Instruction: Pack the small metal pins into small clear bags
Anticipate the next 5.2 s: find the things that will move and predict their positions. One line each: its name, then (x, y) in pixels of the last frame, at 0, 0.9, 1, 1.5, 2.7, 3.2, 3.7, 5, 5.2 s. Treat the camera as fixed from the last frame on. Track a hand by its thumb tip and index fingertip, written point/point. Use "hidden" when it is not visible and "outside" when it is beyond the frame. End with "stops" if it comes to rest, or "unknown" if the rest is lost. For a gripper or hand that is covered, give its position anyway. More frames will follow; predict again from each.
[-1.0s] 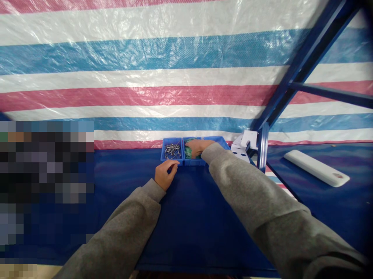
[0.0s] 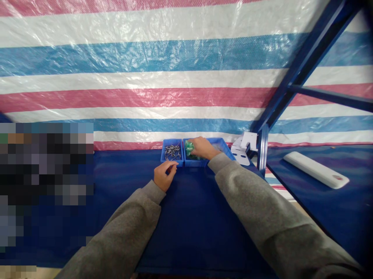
bunch of small green bags: (191, 148) (189, 171) (190, 174) (194, 181) (190, 184) (195, 183) stops
bunch of small green bags: hidden (193, 152) (193, 152) (193, 152) (193, 152) (193, 152) hidden (185, 166) (185, 166)
left hand: (177, 166)/(179, 165) (170, 163)/(172, 160) (174, 164)/(177, 161) (187, 181)/(188, 170) (188, 188)/(184, 170) (192, 195)/(186, 171) (191, 194)/(186, 171) (194, 196)/(192, 172) (195, 194)/(194, 172)
right hand: (193, 151)/(189, 144) (191, 176)/(185, 163) (192, 180)/(186, 167) (199, 185)/(191, 166) (199, 185)/(193, 173) (198, 157)/(193, 149) unknown

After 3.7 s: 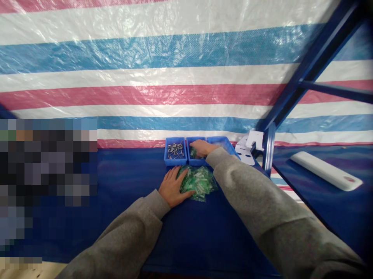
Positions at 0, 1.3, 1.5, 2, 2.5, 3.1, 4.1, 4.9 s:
bunch of small clear bags: (224, 148) (224, 148) (224, 148) (224, 148) (224, 148) (224, 148) (217, 152) (217, 151)
left hand: (194, 194)/(189, 170) (198, 195)/(195, 171) (198, 193)/(198, 172) (197, 191)/(194, 171) (195, 194)/(187, 170) (195, 198)/(190, 168) (190, 186)/(188, 169) (192, 190)/(191, 172)

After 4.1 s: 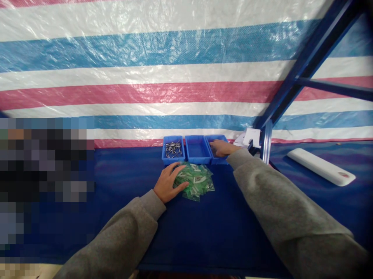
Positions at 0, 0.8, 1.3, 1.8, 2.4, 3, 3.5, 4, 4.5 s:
bunch of small clear bags: (214, 150) (214, 149) (214, 149) (218, 141) (194, 170) (197, 172) (202, 174) stops
left hand: (188, 184)/(186, 167) (189, 189)/(189, 171) (179, 170)/(176, 157) (179, 169)/(177, 157) (180, 174)/(183, 167) (191, 186)/(191, 170) unknown
right hand: (218, 154)/(209, 149) (217, 151)/(208, 146) (215, 149)/(211, 145) (217, 136)/(213, 133) (200, 179)/(190, 168) (209, 179)/(204, 164) (217, 189)/(210, 173) (224, 165)/(217, 154) (219, 152)/(215, 150)

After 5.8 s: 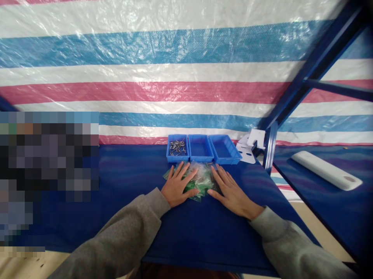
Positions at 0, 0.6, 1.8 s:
blue tray of metal pins: (178, 148) (178, 148) (217, 152)
left hand: (199, 193)/(197, 170) (179, 161)/(180, 151) (216, 176)/(201, 149)
right hand: (210, 192)/(212, 168) (214, 180)/(213, 164) (226, 152)/(232, 134)

